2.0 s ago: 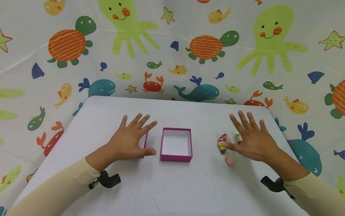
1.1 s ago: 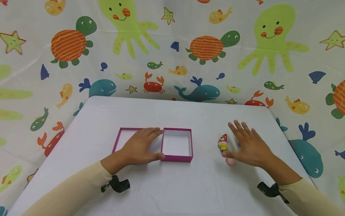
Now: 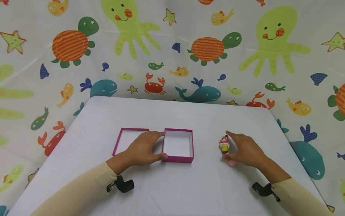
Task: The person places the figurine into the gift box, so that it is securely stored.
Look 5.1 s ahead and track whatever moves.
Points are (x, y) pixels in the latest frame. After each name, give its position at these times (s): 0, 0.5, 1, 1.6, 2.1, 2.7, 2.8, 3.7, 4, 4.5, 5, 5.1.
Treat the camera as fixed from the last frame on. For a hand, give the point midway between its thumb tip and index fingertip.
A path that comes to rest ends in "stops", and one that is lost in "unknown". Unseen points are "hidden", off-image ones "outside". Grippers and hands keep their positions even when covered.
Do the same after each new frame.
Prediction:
gnome figurine with red hat and yellow clothes: (224, 145) (224, 145) (223, 144) (218, 138) (210, 133) (200, 131) (198, 131) (184, 134) (180, 136) (175, 138) (173, 141) (172, 141)
right hand: (223, 146) (222, 146) (221, 146) (215, 139) (207, 134) (196, 132) (194, 132) (180, 135) (177, 136) (172, 139) (170, 142) (169, 142)

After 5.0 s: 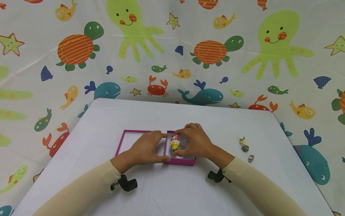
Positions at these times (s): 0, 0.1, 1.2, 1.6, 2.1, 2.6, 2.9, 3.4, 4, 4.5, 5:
right hand: (172, 143) (171, 144) (167, 146) (167, 147) (168, 145) (176, 142) (183, 139) (196, 138) (210, 137) (222, 135) (233, 134)

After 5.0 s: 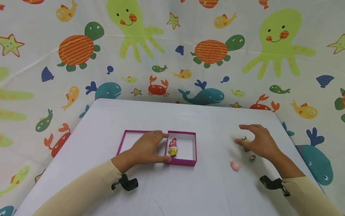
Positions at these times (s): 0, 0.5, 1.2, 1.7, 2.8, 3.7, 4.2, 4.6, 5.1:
small beige and grey figurine with green top: (245, 143) (245, 143) (245, 143) (247, 145) (237, 138) (223, 133) (212, 134) (206, 134) (199, 136)
right hand: (235, 135) (240, 139) (241, 146) (243, 147) (233, 141) (219, 134) (208, 136) (202, 136) (194, 137)

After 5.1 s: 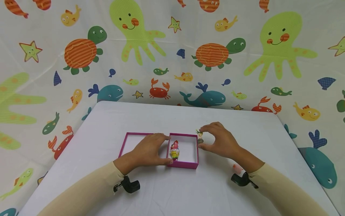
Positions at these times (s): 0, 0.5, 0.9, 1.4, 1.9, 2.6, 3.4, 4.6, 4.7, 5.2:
small beige and grey figurine with green top: (200, 137) (194, 141) (190, 144) (185, 147) (184, 148) (183, 150) (183, 153) stops
right hand: (196, 139) (189, 143) (185, 146) (181, 149) (179, 151) (178, 153) (185, 150) (218, 144) (221, 145) (231, 152)

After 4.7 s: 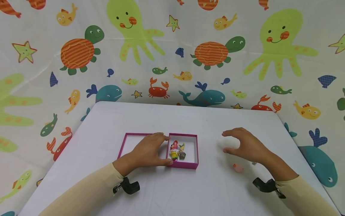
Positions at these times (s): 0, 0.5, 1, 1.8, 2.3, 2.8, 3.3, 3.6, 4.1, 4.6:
small round pink toy: (238, 168) (238, 168) (238, 168) (238, 168) (237, 168) (236, 167) (233, 164) (228, 158) (220, 150) (213, 145)
right hand: (221, 144) (230, 151) (230, 162) (229, 168) (232, 169) (233, 169) (229, 165) (226, 159) (218, 151) (211, 146)

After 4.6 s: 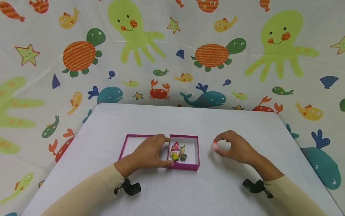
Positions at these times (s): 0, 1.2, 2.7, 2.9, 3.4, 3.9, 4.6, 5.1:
small round pink toy: (215, 146) (198, 143) (191, 146) (190, 149) (190, 150) (189, 150) (192, 150) (192, 150)
right hand: (212, 147) (194, 144) (188, 148) (186, 150) (185, 151) (185, 151) (186, 150) (194, 146)

